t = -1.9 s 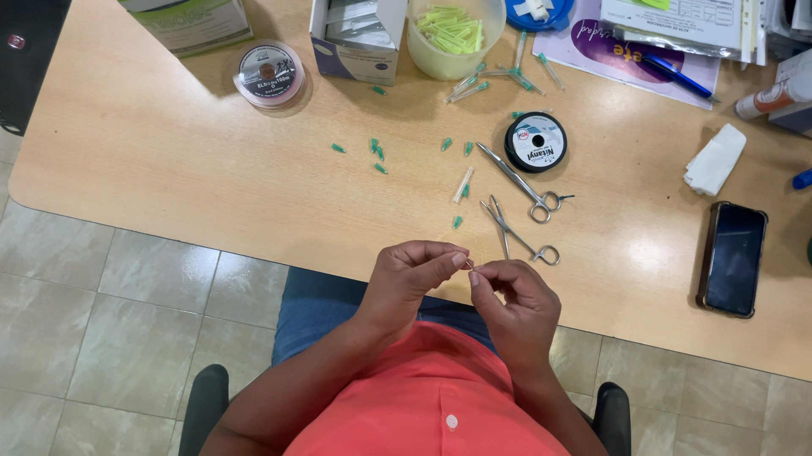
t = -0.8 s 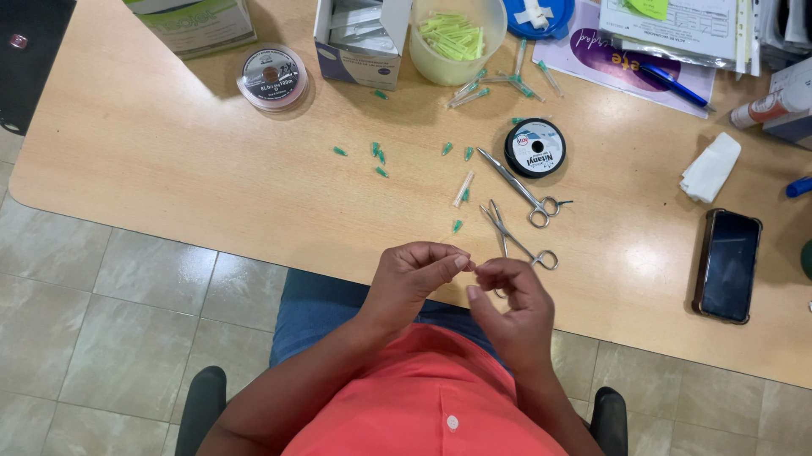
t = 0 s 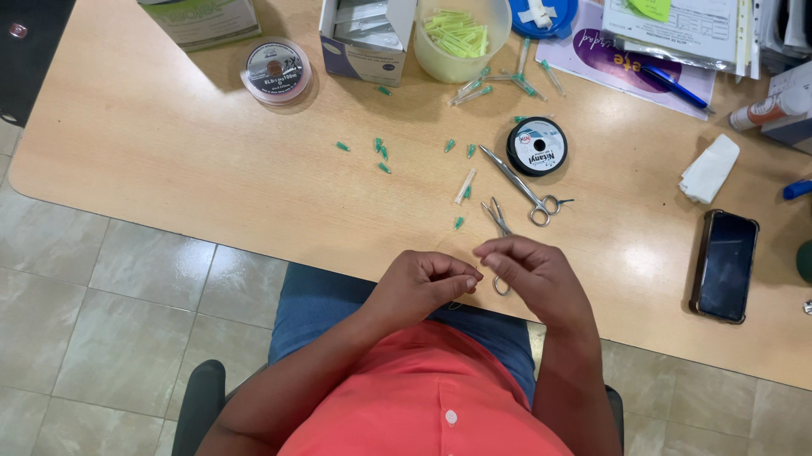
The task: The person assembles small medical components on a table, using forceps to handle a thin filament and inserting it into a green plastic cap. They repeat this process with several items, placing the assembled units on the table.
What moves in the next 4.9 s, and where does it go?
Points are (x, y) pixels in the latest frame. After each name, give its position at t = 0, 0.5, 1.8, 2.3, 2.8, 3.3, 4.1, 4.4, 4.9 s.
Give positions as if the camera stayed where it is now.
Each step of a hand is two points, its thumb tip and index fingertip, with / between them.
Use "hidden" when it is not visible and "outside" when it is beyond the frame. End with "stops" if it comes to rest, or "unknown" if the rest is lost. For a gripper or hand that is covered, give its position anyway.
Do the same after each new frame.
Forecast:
thin filament with needle: (478, 275) (477, 283) (466, 291) (465, 290) (466, 289) (467, 283) (466, 274) stops
right hand: (486, 254)/(477, 253) (492, 230)/(486, 235) (500, 223)/(496, 243) (465, 254)/(465, 257) (475, 238)/(474, 237) (495, 213)/(492, 219) (474, 241)/(473, 247) (476, 235)/(473, 243) (475, 239)/(462, 233)

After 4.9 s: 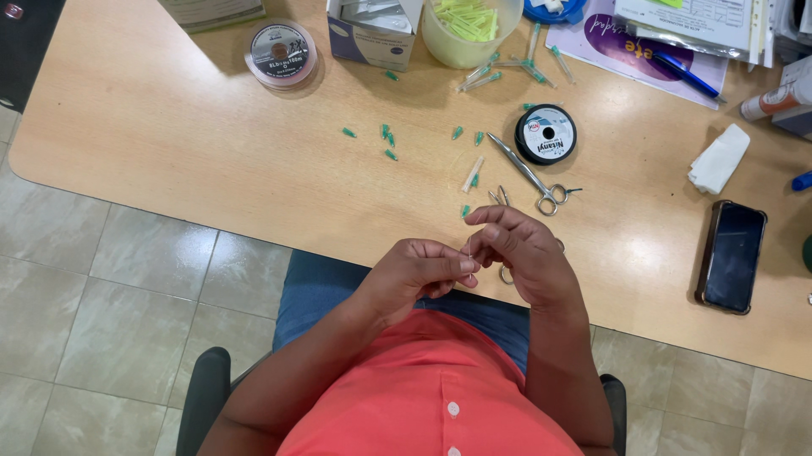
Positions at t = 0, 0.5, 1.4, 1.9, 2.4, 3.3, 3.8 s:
thin filament with needle: (473, 260) (473, 263) (474, 264) (474, 266) (474, 264) (473, 257) (466, 241)
left hand: (472, 267)/(475, 266) (474, 275)/(478, 275) (474, 276)/(478, 276) (476, 275)/(478, 275) (474, 274)/(478, 274) (474, 268)/(477, 267) (465, 239)/(469, 232)
right hand: (485, 227)/(472, 221) (477, 245)/(472, 248) (481, 243)/(471, 242) (477, 245)/(470, 248) (477, 242)/(469, 248) (484, 236)/(468, 239) (466, 247)/(468, 246)

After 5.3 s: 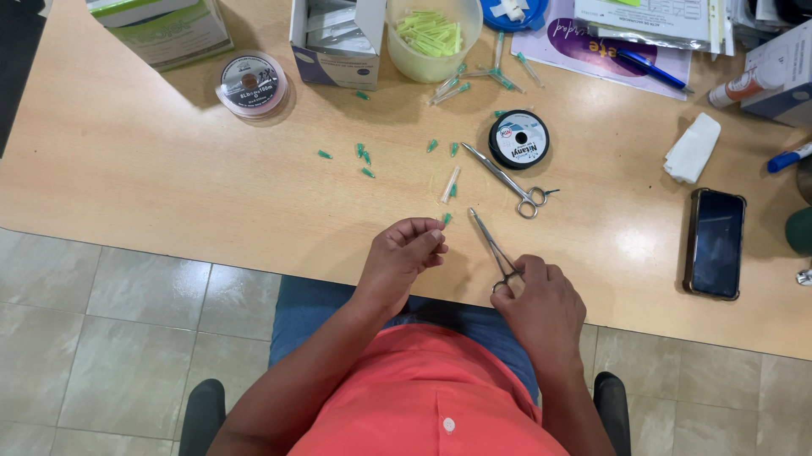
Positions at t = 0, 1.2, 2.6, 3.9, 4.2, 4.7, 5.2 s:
steel curved forceps: (496, 255) (475, 294) (470, 295) (474, 288) stops
thin filament with needle: (443, 223) (467, 261) (456, 258) stops
left hand: (438, 234)/(441, 227) (462, 267)/(465, 267) (449, 270)/(455, 265) (461, 269)/(459, 261) stops
right hand: (505, 291)/(521, 268) (527, 338)/(455, 338) (496, 346)/(473, 352) (528, 317)/(469, 344) (523, 316)/(476, 343) (522, 317)/(480, 345) (521, 318)/(483, 345)

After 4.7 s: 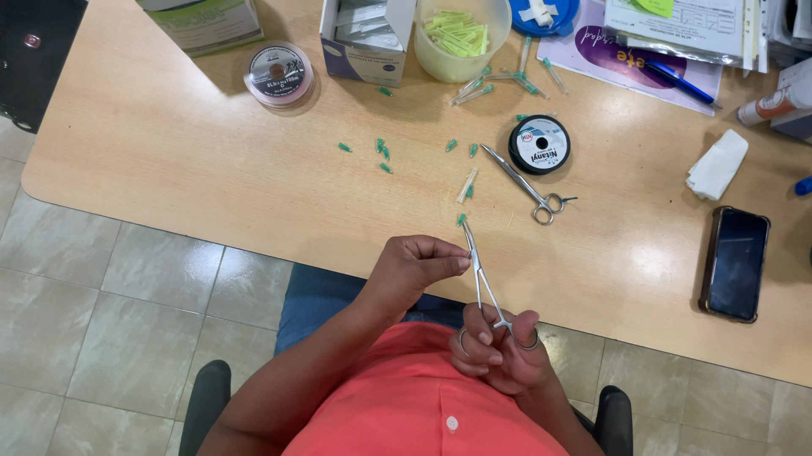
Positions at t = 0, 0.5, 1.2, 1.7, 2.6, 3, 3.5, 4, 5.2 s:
steel curved forceps: (485, 284) (485, 284) (482, 292) (480, 299) stops
thin filament with needle: (469, 255) (469, 254) (455, 235) (457, 243) stops
left hand: (468, 264)/(468, 257) (470, 264)/(468, 257) (451, 246)/(452, 240) (456, 255)/(456, 249) (453, 258)/(457, 251) (453, 258)/(458, 252) (453, 261)/(458, 254) (453, 260)/(456, 256) (454, 261)/(457, 261)
right hand: (533, 317)/(487, 342) (532, 318)/(491, 343) (478, 338)/(471, 334) (469, 351)/(476, 340) stops

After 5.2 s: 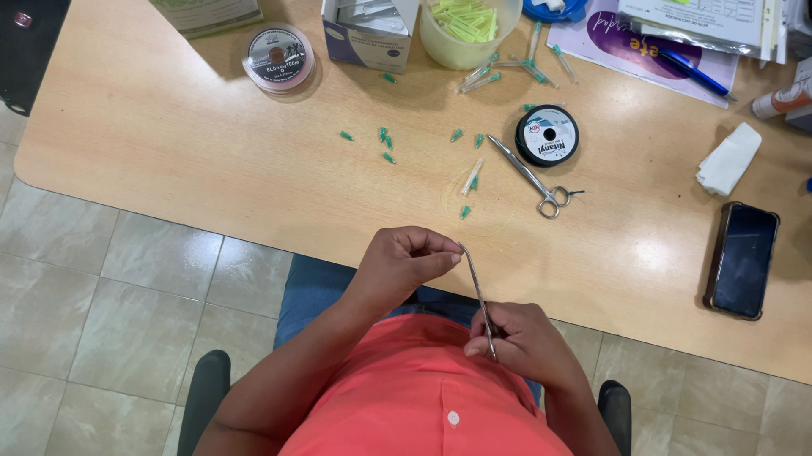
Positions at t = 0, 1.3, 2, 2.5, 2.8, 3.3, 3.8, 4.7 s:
steel curved forceps: (480, 298) (474, 238) stops
thin filament with needle: (459, 243) (467, 243) (467, 247) (472, 238) (490, 246) (491, 263) (494, 252) (497, 224)
left hand: (458, 256)/(461, 256) (468, 261)/(468, 254) (471, 260)/(473, 251) (468, 223)/(474, 208) (479, 268)/(493, 245) (472, 281)/(489, 262) (480, 257)/(500, 243) (479, 255)/(497, 241)
right hand: (467, 347)/(476, 341) (477, 241)/(472, 244) (477, 235)/(472, 245) (478, 252)/(476, 251) (497, 227)/(491, 223) (500, 244)/(500, 242) (511, 250)/(509, 253) (510, 200)/(507, 199)

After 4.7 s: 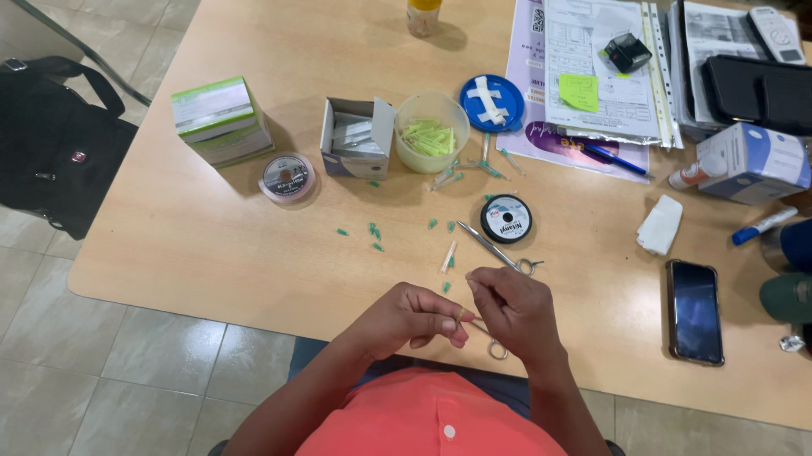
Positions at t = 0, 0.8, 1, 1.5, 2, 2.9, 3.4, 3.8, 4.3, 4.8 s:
thin filament with needle: (466, 301) (445, 279) (445, 286) (445, 286) (446, 289) (439, 300) stops
left hand: (455, 328)/(468, 315) (435, 290)/(444, 284) (440, 301)/(448, 293) (439, 297)/(445, 291) (436, 282)/(440, 269) (436, 308)/(445, 298) (433, 313)/(425, 288) (433, 314)/(432, 292) (434, 305)/(438, 280) (432, 306)/(437, 281)
right hand: (472, 282)/(470, 281) (453, 284)/(453, 292) (454, 277)/(454, 283) (459, 285)/(460, 285) (456, 288)/(454, 292) (442, 310)/(451, 276) (440, 319)/(448, 287) (433, 318)/(450, 294) (443, 304)/(429, 282) (446, 310)/(432, 285)

